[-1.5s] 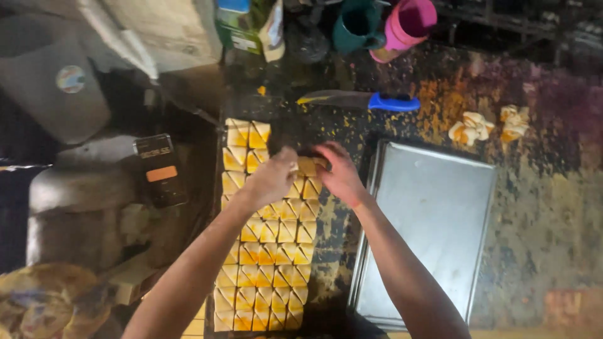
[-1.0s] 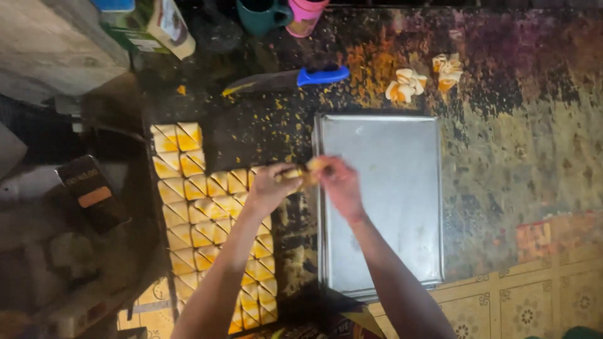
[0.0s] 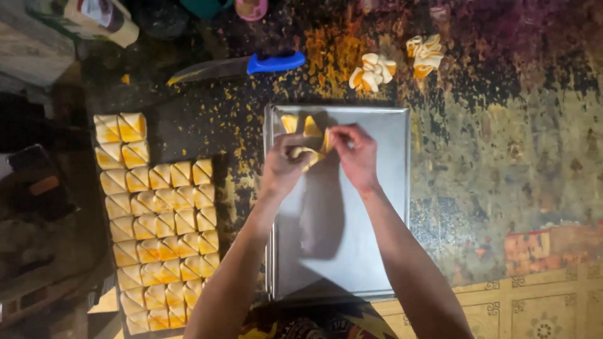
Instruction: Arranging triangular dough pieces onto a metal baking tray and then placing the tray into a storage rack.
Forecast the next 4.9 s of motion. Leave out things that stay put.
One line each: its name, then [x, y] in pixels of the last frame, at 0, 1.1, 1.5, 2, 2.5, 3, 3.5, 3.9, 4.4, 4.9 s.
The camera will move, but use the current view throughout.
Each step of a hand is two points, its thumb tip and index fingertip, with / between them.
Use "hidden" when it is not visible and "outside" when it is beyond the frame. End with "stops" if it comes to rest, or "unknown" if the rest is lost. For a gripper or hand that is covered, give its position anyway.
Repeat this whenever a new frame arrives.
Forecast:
bunch of dough triangles: [304, 156] [320, 146] [354, 151] [376, 145] hidden hidden hidden hidden hidden hidden
bunch of dough triangles: hidden hidden hidden hidden [174, 170] [173, 168] [225, 193] [265, 182] [290, 178] [312, 174]
left hand: [314, 153]/[306, 138] [327, 146]/[318, 134] [350, 155]/[343, 136] [377, 143]/[361, 123] [162, 176]/[165, 167] [162, 185]/[154, 167] [219, 201]/[220, 179] [263, 180]/[262, 164] [299, 184]/[295, 164] [317, 177]/[315, 160]
right hand: [325, 136]/[326, 129] [349, 135]/[348, 129] [361, 141]/[360, 132] [377, 140]/[379, 138] [307, 169]/[306, 161] [179, 171]/[170, 157] [239, 190]/[238, 178] [281, 157]/[287, 141] [302, 164]/[307, 148] [326, 168]/[329, 157]

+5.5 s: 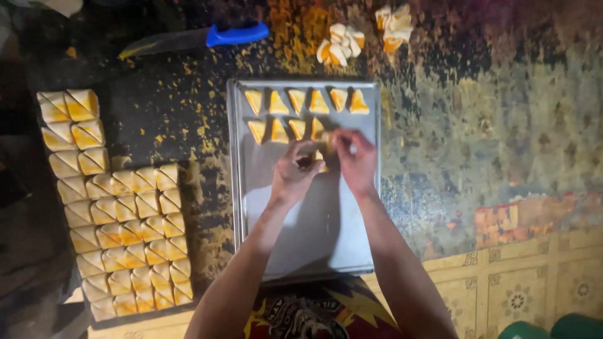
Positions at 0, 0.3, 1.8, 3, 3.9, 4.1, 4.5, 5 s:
bunch of dough triangles: [144, 180] [144, 180] [137, 180] [181, 195] [259, 190] [273, 194] [297, 190] [317, 185]
left hand: [321, 162]/[310, 141] [327, 157]/[314, 139] [121, 196]/[115, 175] [174, 206]/[176, 183] [266, 191]/[262, 176] [277, 194]/[268, 173] [298, 193]/[291, 172] [315, 190]/[310, 170]
right hand: [335, 137]/[335, 132] [344, 126]/[348, 113] [129, 186]/[118, 164] [190, 197]/[193, 178] [275, 170]/[278, 156] [291, 181]/[292, 172] [303, 194]/[301, 183] [320, 185]/[323, 172]

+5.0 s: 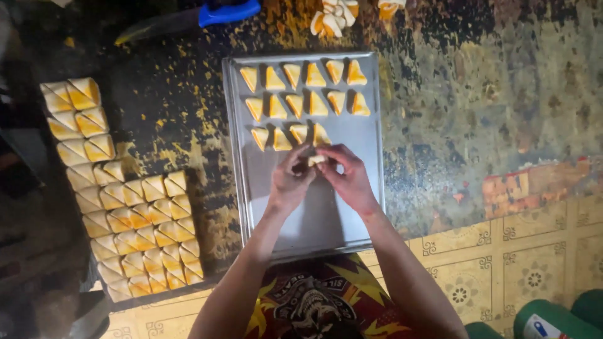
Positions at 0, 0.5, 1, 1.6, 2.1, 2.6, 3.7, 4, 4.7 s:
bunch of dough triangles: [154, 187] [154, 187] [154, 187] [128, 186] [153, 191] [207, 209] [282, 203] [290, 198] [325, 198]
left hand: [315, 167]/[309, 147] [319, 165]/[309, 146] [259, 177]/[261, 164] [127, 193]/[127, 188] [155, 197]/[150, 186] [207, 212]/[208, 192] [287, 205]/[285, 187] [296, 200]/[289, 183] [326, 201]/[315, 183]
right hand: [319, 159]/[321, 145] [342, 133]/[346, 122] [356, 149]/[360, 140] [130, 198]/[126, 184] [147, 195]/[146, 182] [246, 177]/[248, 169] [298, 180]/[297, 166] [322, 177]/[322, 168] [344, 170]/[347, 159]

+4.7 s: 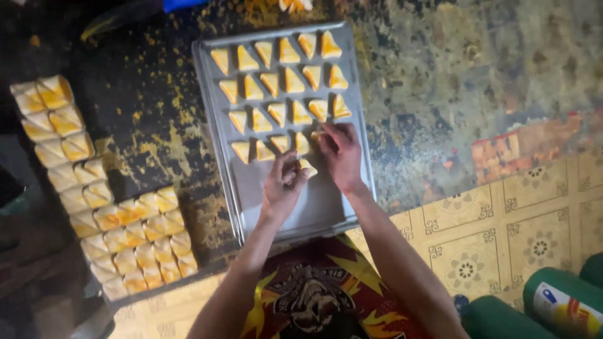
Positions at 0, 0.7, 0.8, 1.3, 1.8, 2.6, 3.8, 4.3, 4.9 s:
bunch of dough triangles: [146, 205] [146, 205] [146, 205] [143, 201] [185, 212] [247, 202] [310, 198] [309, 179] hidden
left hand: [308, 172]/[296, 155] [159, 207]/[165, 197] [126, 208]/[130, 200] [130, 219]/[122, 206] [171, 224]/[171, 202] [248, 212]/[241, 196] [309, 204]/[303, 184] [317, 192]/[307, 173] [152, 232]/[152, 225]
right hand: [323, 138]/[325, 127] [305, 176]/[301, 166] [246, 194]/[238, 188] [132, 202]/[122, 194] [185, 212]/[183, 199] [252, 181]/[252, 169] [310, 200]/[311, 191] [331, 179]/[332, 165] [334, 194]/[334, 185]

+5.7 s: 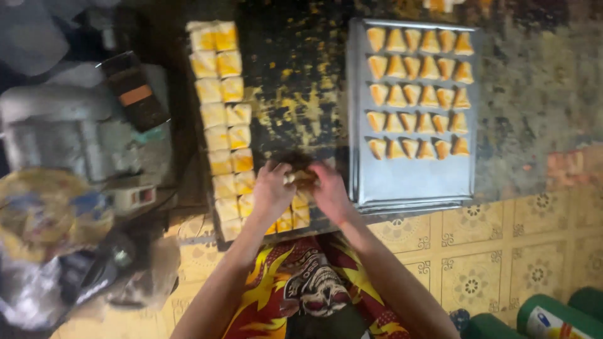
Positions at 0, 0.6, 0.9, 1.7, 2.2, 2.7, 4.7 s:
metal baking tray: [417, 111] [417, 111] [417, 111] [417, 111] [417, 111] [417, 111] [324, 295]
bunch of dough triangles: [299, 178] [361, 203] [380, 196] [415, 200] [438, 199] [463, 192] hidden
triangular dough piece: [376, 39] hidden hidden hidden hidden hidden [252, 338]
triangular dough piece: [378, 66] [378, 66] [378, 66] [378, 66] [378, 66] [378, 66] [273, 336]
triangular dough piece: [379, 93] [379, 93] [379, 93] [379, 93] [379, 93] [379, 93] [293, 336]
triangular dough piece: [376, 121] [376, 121] [376, 121] [376, 121] [376, 121] [376, 121] [317, 338]
triangular dough piece: [378, 148] [378, 148] [378, 148] [378, 148] [378, 148] [378, 148] [341, 338]
triangular dough piece: hidden [378, 172] [379, 174] [379, 174] [379, 174] [379, 174] outside
left hand: [295, 186]/[291, 173] [371, 209]/[366, 193] [392, 201]/[379, 185] [428, 206]/[423, 186] [445, 205]/[440, 184] [491, 196]/[471, 175] outside
right hand: [308, 182]/[306, 170] [388, 176]/[394, 162] [405, 185]/[407, 181] [424, 206]/[424, 197] [445, 204]/[447, 193] [466, 194]/[467, 185] [373, 270]/[368, 257]

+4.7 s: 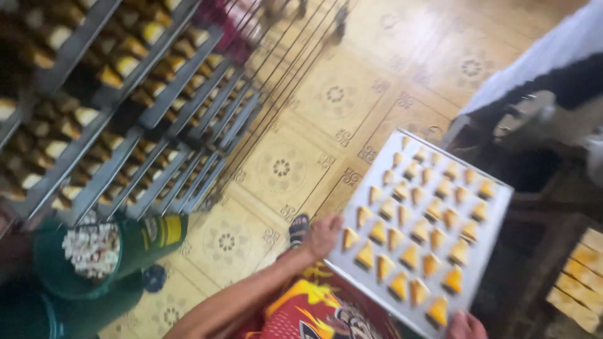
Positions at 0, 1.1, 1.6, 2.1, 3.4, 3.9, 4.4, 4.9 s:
metal baking tray: [419, 235] [240, 194] [229, 189] hidden hidden hidden hidden hidden
bunch of dough triangles: [598, 296] [598, 296] [598, 296] [598, 296] [598, 296] outside [598, 318] outside
left hand: [341, 217]/[339, 227] [231, 236]/[230, 235] [218, 214]/[215, 213] [232, 235]/[232, 235] outside outside outside outside
right hand: [457, 313]/[457, 312] [267, 179]/[271, 181] [251, 176]/[252, 174] [252, 194]/[256, 190] outside outside outside outside

